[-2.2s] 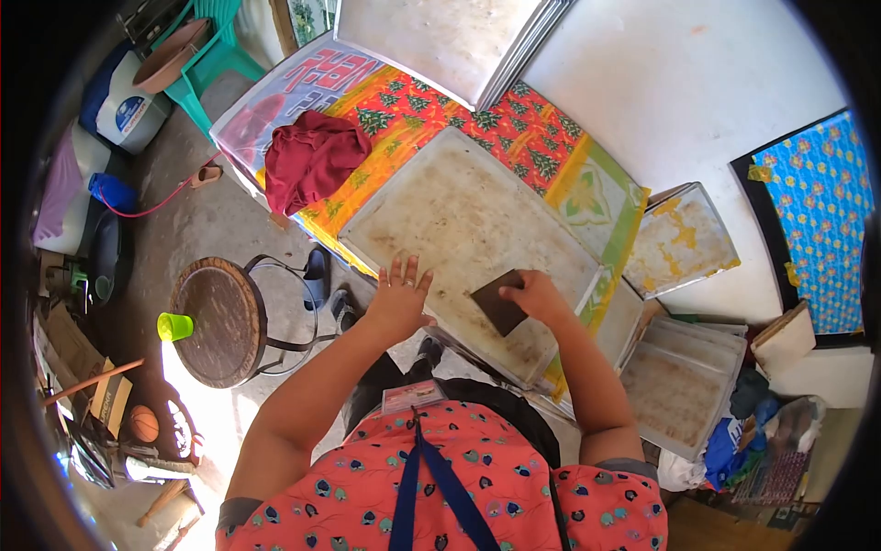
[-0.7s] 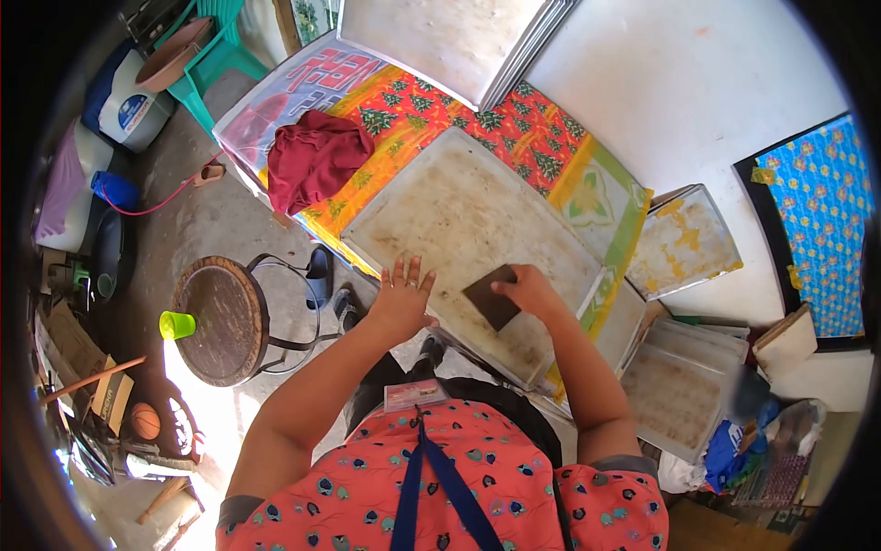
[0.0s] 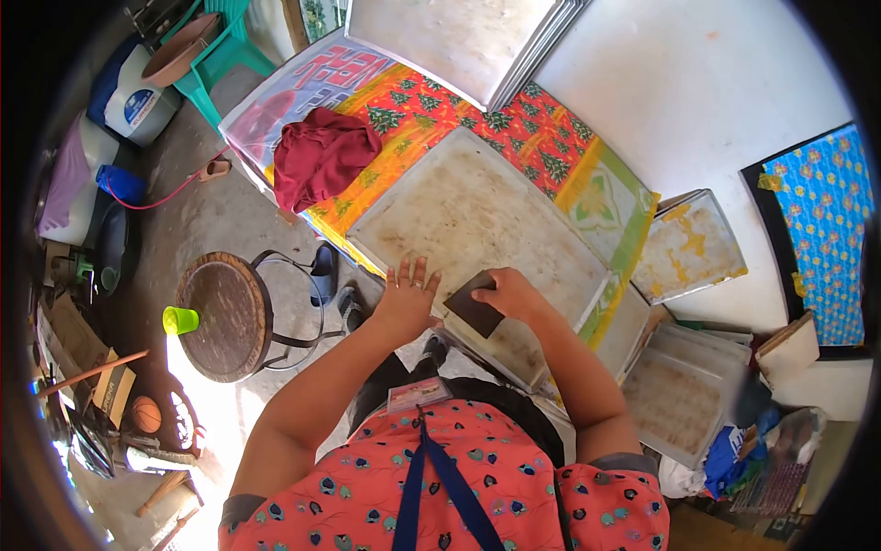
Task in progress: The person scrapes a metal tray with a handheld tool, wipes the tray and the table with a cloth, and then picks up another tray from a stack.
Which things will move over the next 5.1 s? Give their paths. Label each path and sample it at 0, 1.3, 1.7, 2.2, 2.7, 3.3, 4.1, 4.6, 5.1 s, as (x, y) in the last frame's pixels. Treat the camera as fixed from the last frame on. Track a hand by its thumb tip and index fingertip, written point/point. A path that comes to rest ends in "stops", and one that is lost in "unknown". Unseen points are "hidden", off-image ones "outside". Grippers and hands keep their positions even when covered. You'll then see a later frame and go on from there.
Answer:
dark rectangular metal scraper: (476, 303) (577, 253) (549, 236) (541, 230) (538, 223) (522, 209) (539, 184) (497, 202) (520, 196)
right hand: (478, 288)/(486, 281) (579, 241)/(581, 240) (548, 226)/(551, 221) (541, 220)/(543, 220) (536, 217)/(539, 216) (517, 201)/(523, 198) (541, 169)/(541, 168) (510, 181)/(517, 175) (521, 186)/(531, 181)

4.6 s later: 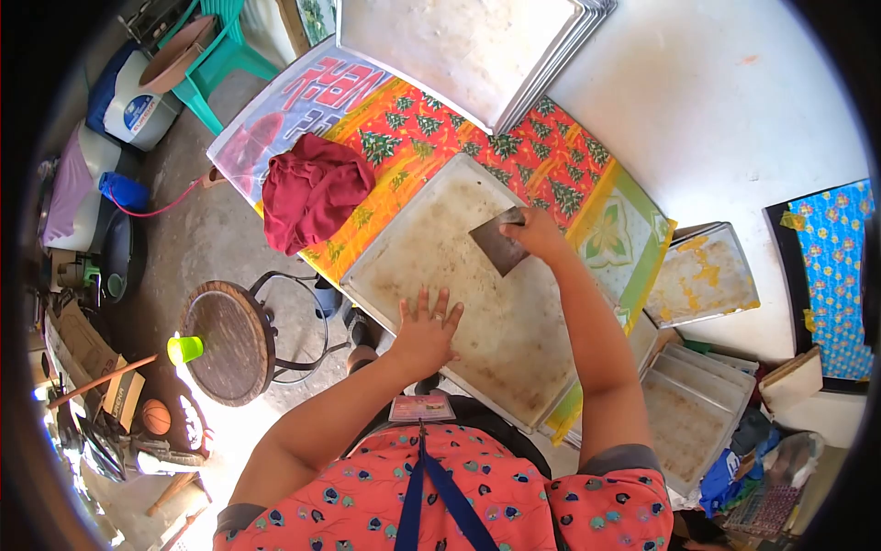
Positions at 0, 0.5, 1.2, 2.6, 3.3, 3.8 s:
dark rectangular metal scraper: (501, 241) (526, 237) (503, 231) (501, 193) (459, 233) (446, 242)
right hand: (516, 220)/(524, 211) (528, 227)/(539, 219) (513, 209)/(524, 199) (484, 189)/(499, 188) (473, 213)/(486, 204) (460, 220)/(472, 216)

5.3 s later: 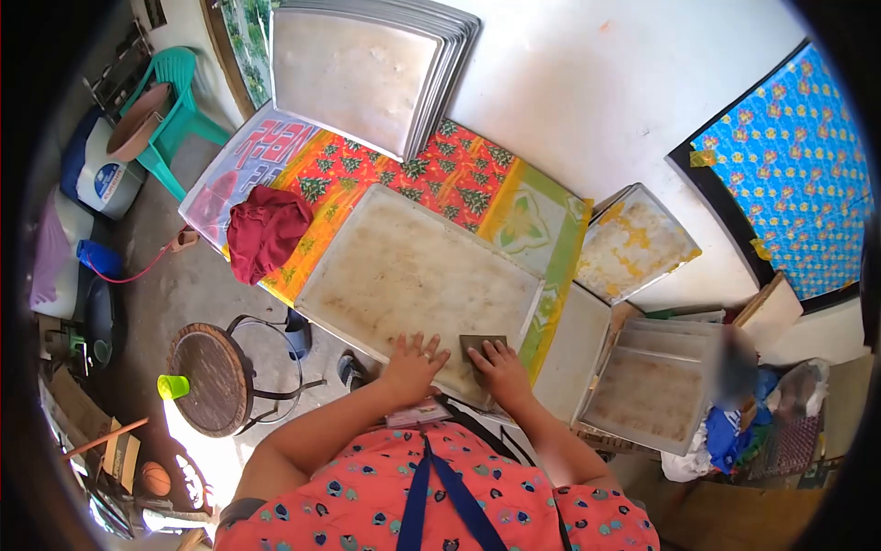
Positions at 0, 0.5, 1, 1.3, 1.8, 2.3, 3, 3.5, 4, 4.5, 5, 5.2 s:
dark rectangular metal scraper: (483, 354) (484, 337) (501, 306) (496, 345) (506, 322) (505, 279) (492, 285) (501, 280) (495, 314) (511, 318) (501, 305) (498, 302)
right hand: (485, 360)/(472, 339) (484, 349)/(472, 331) (497, 325)/(486, 306) (493, 355)/(483, 335) (507, 328)/(496, 307) (493, 294)/(488, 277) (479, 290)/(482, 276) (484, 290)/(488, 278) (493, 329)/(485, 306) (517, 334)/(499, 319) (502, 322)/(486, 308) (501, 322)/(485, 308)

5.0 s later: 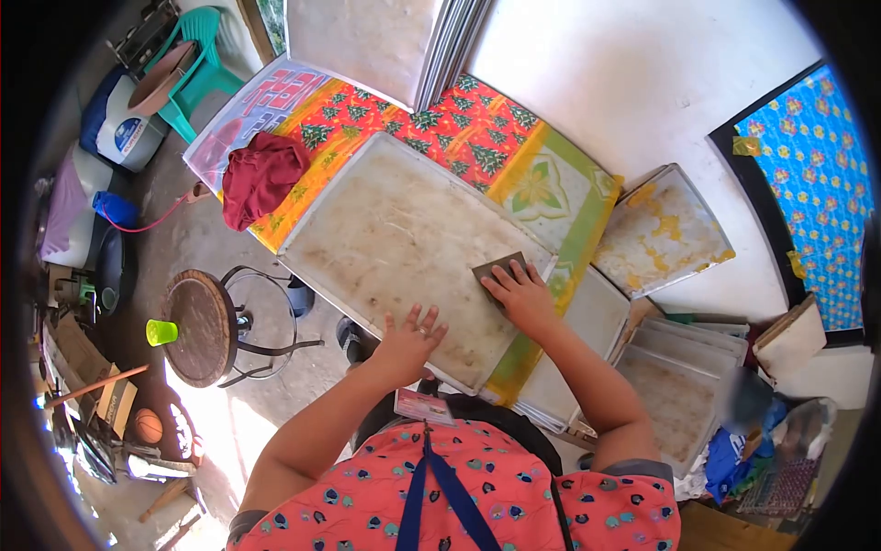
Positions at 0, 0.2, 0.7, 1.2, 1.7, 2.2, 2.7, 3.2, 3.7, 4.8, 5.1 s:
dark rectangular metal scraper: (502, 277) (499, 273) (495, 270) (500, 281) (498, 285) (495, 286) (504, 278) (498, 296) (500, 321) (495, 313) (496, 307)
right hand: (502, 297)/(485, 278) (501, 297)/(484, 278) (500, 293)/(481, 275) (504, 296)/(486, 280) (498, 295)/(489, 272) (499, 291)/(488, 269) (503, 284)/(497, 261) (500, 302)/(494, 277) (506, 321)/(500, 297) (489, 331)/(480, 306) (495, 326)/(483, 303)

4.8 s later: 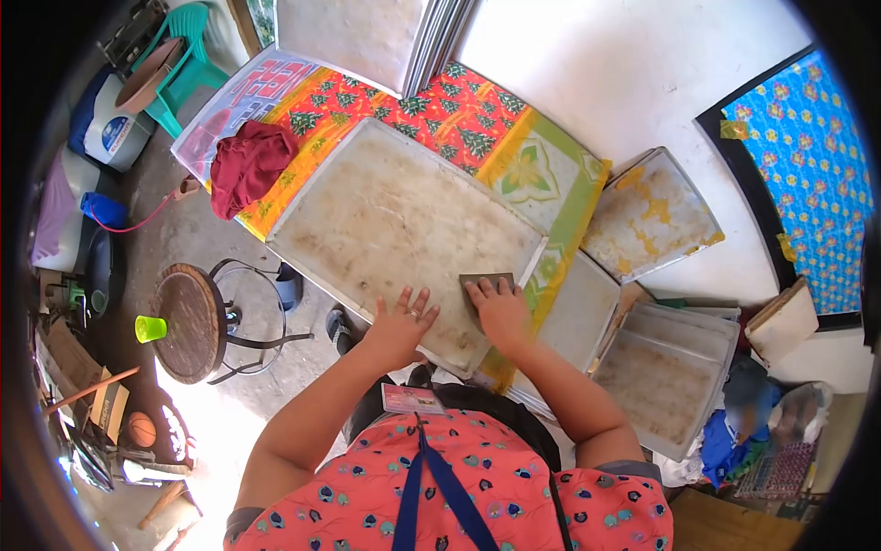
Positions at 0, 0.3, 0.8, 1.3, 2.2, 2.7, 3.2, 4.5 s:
dark rectangular metal scraper: (487, 293) (487, 288) (487, 289) (496, 340) (485, 350) (464, 341) (440, 330) (509, 367)
right hand: (481, 312)/(472, 288) (487, 307)/(475, 284) (487, 309)/(473, 288) (500, 358)/(480, 342) (487, 369)/(465, 358) (468, 358)/(445, 345) (443, 351)/(422, 337) (510, 378)/(487, 373)

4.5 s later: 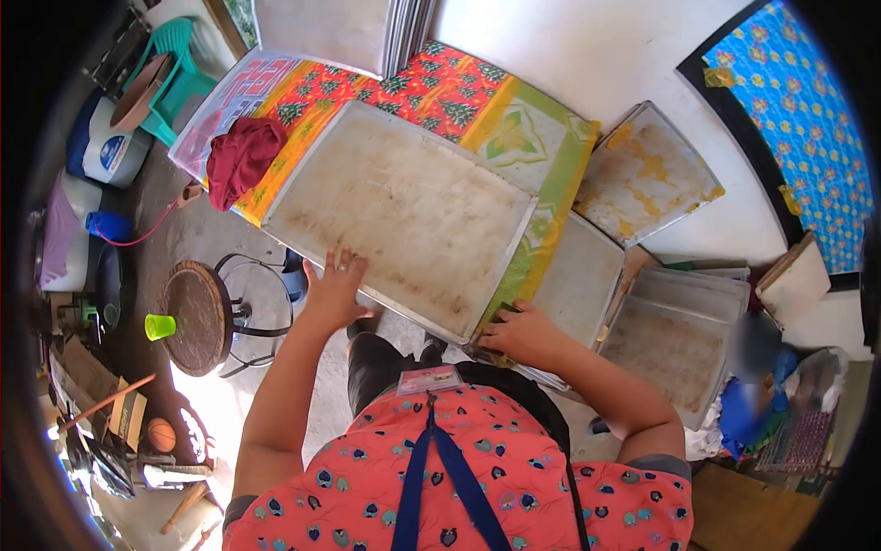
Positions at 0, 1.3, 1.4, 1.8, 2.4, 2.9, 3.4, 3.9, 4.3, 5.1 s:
dark rectangular metal scraper: (504, 328) (499, 272) (514, 283) (504, 273) (494, 269) (500, 269) (529, 284) (557, 318) (495, 325) (479, 305)
left hand: (369, 319)/(369, 258) (419, 346)/(441, 294) unknown
right hand: (505, 339)/(482, 335) (511, 290)/(487, 283) (519, 295)/(495, 287) (520, 291)/(496, 284) (511, 288)/(487, 280) (512, 282)/(489, 275) (548, 296)/(522, 282) (555, 333)/(558, 312) (515, 338)/(488, 326) (497, 311)/(468, 309)

